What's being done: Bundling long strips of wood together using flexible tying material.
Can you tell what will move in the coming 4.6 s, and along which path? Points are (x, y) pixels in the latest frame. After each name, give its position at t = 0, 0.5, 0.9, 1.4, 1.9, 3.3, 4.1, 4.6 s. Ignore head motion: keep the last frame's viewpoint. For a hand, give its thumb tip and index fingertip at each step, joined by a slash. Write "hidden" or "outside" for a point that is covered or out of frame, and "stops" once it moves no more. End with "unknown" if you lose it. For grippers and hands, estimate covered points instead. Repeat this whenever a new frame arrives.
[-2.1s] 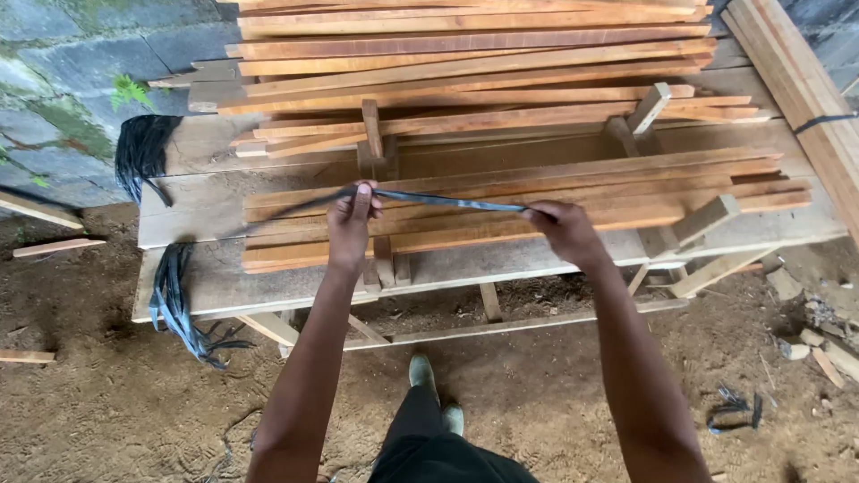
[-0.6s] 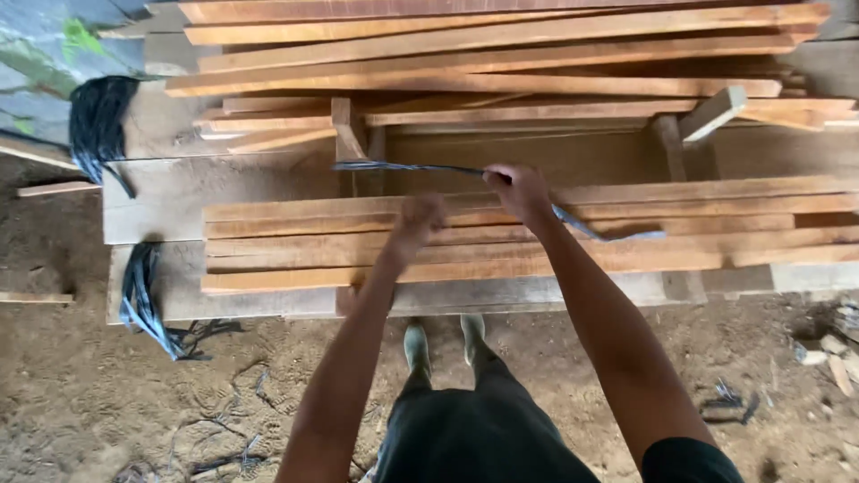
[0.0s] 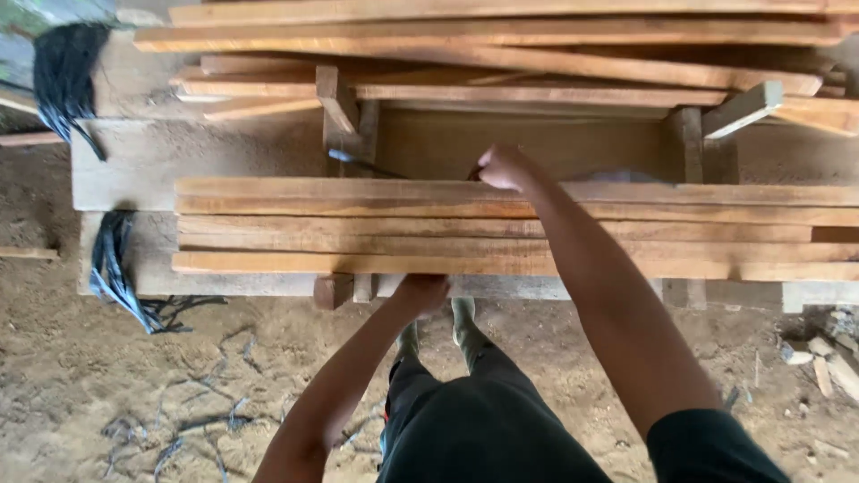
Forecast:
black plastic tying strip: (475, 173) (465, 177) (533, 177) (464, 199) (456, 215) (392, 202) (395, 223) (391, 221)
left hand: (449, 287)/(443, 291) (450, 293)/(446, 278) (443, 295)/(437, 267) (428, 294)/(438, 289) (410, 298)/(434, 290) (387, 242)/(383, 248) (399, 180)/(400, 182) (399, 175)/(396, 178)
right hand: (484, 181)/(477, 177) (469, 188)/(467, 172) (466, 168)/(476, 171) (460, 227)/(456, 222) (448, 249)/(440, 245) (391, 100)/(383, 100) (406, 164)/(415, 156) (403, 174)/(397, 171)

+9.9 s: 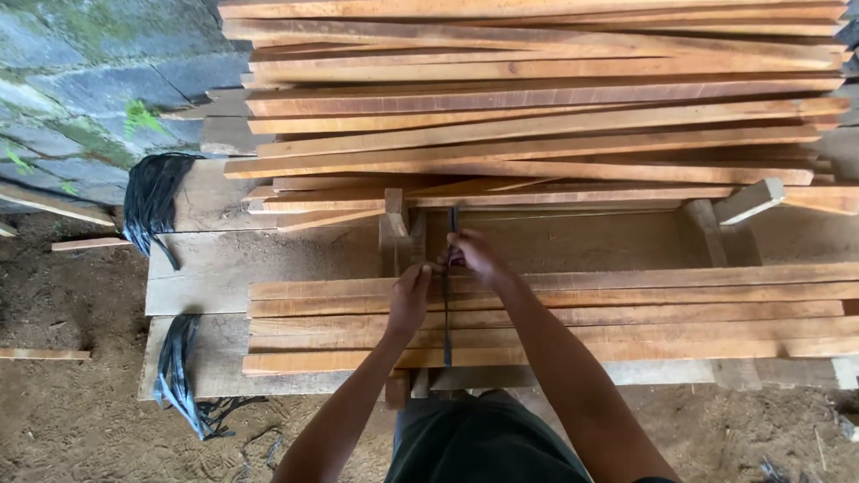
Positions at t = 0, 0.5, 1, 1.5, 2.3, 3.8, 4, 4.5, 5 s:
black plastic tying strip: (447, 306) (450, 307) (450, 313) (451, 317) (442, 324) (441, 321) (443, 328) (441, 323) (439, 314)
left hand: (426, 266)/(436, 267) (430, 259)/(437, 277) (435, 261)/(444, 281) (432, 269)/(442, 290) (432, 274)/(432, 298) (428, 279)/(436, 296) (432, 281)/(438, 298) (426, 262)/(427, 279) (428, 279)/(436, 291)
right hand: (446, 235)/(447, 246) (450, 224)/(454, 234) (446, 246)/(447, 239) (432, 240)/(442, 245) (440, 227)/(447, 241) (432, 229)/(438, 245) (433, 254)/(434, 262) (435, 229)/(436, 240) (431, 222)/(434, 236)

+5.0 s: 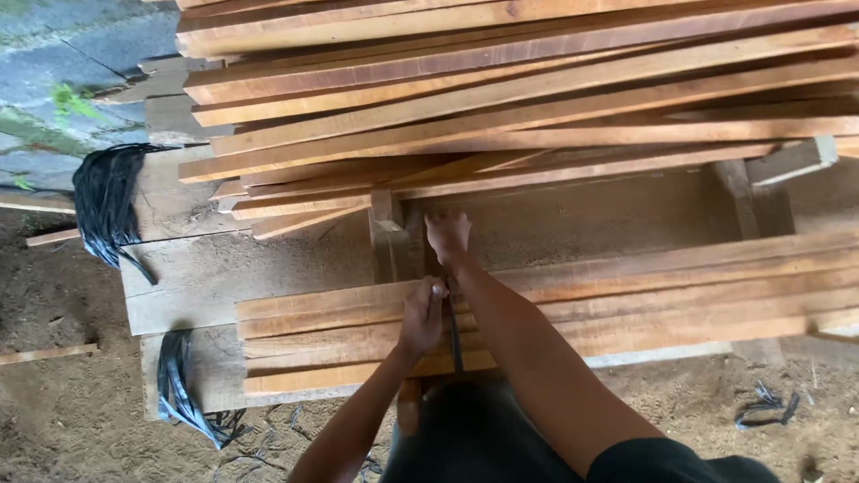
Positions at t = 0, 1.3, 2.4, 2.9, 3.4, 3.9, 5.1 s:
black plastic tying strip: (451, 317) (454, 318) (449, 319) (453, 339) (454, 339) (450, 315) (454, 316)
left hand: (437, 285)/(446, 295) (436, 282)/(445, 294) (430, 240)/(433, 259) (428, 243)/(433, 260) (428, 274)/(416, 292) (438, 261)/(436, 283) (453, 278)/(447, 270)
right hand: (432, 210)/(437, 228) (432, 218)/(437, 233) (467, 274)/(465, 294) (445, 301)/(439, 290) (446, 299)/(440, 283) (473, 280)/(466, 269) (447, 247)/(437, 254)

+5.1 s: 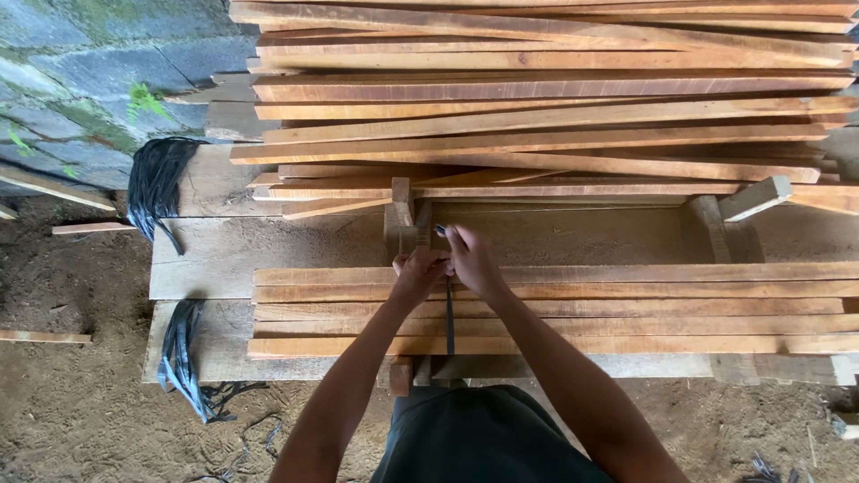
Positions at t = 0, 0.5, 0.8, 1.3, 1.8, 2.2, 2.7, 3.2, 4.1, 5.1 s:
left hand: (453, 265)/(448, 259) (445, 265)/(442, 256) (439, 267)/(444, 258) (446, 269)/(440, 256) (439, 271)/(440, 267) (441, 267)/(428, 267) (451, 276)/(443, 269) (447, 267)/(442, 267) (443, 268)/(437, 265) (440, 273)/(436, 274)
right hand: (451, 229)/(441, 238) (463, 241)/(462, 240) (446, 275)/(443, 259) (454, 265)/(447, 254) (447, 262)/(442, 252) (448, 269)/(449, 265) (448, 269)/(448, 255) (460, 265)/(459, 267) (447, 244)/(447, 252) (451, 223)/(455, 240)

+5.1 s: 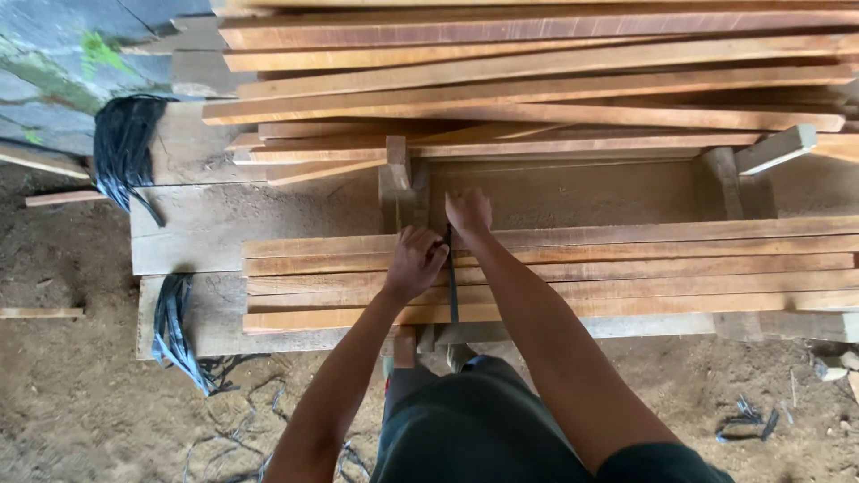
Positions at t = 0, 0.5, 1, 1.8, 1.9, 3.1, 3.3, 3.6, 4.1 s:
bundle of long wood strips: (577, 272) (580, 270) (592, 269) (588, 265) (592, 258) (604, 238) stops
black plastic tying strip: hidden hidden hidden hidden hidden (142, 316) (69, 270) (216, 289) (429, 347)
left hand: (446, 244)/(443, 246) (352, 257)/(339, 227) (302, 292)/(280, 263) (322, 297)/(298, 266) (323, 291)/(299, 259) (94, 281)/(113, 277) (18, 295)/(39, 279) (194, 313)/(217, 311) (367, 356)/(375, 351)
right hand: (453, 191)/(458, 209) (460, 230)/(468, 212) (456, 269)/(484, 244) (345, 299)/(377, 296) (347, 297)/(383, 294) (371, 297)/(393, 293) (375, 294)/(396, 297) (282, 322)/(302, 314) (416, 379)/(390, 373)

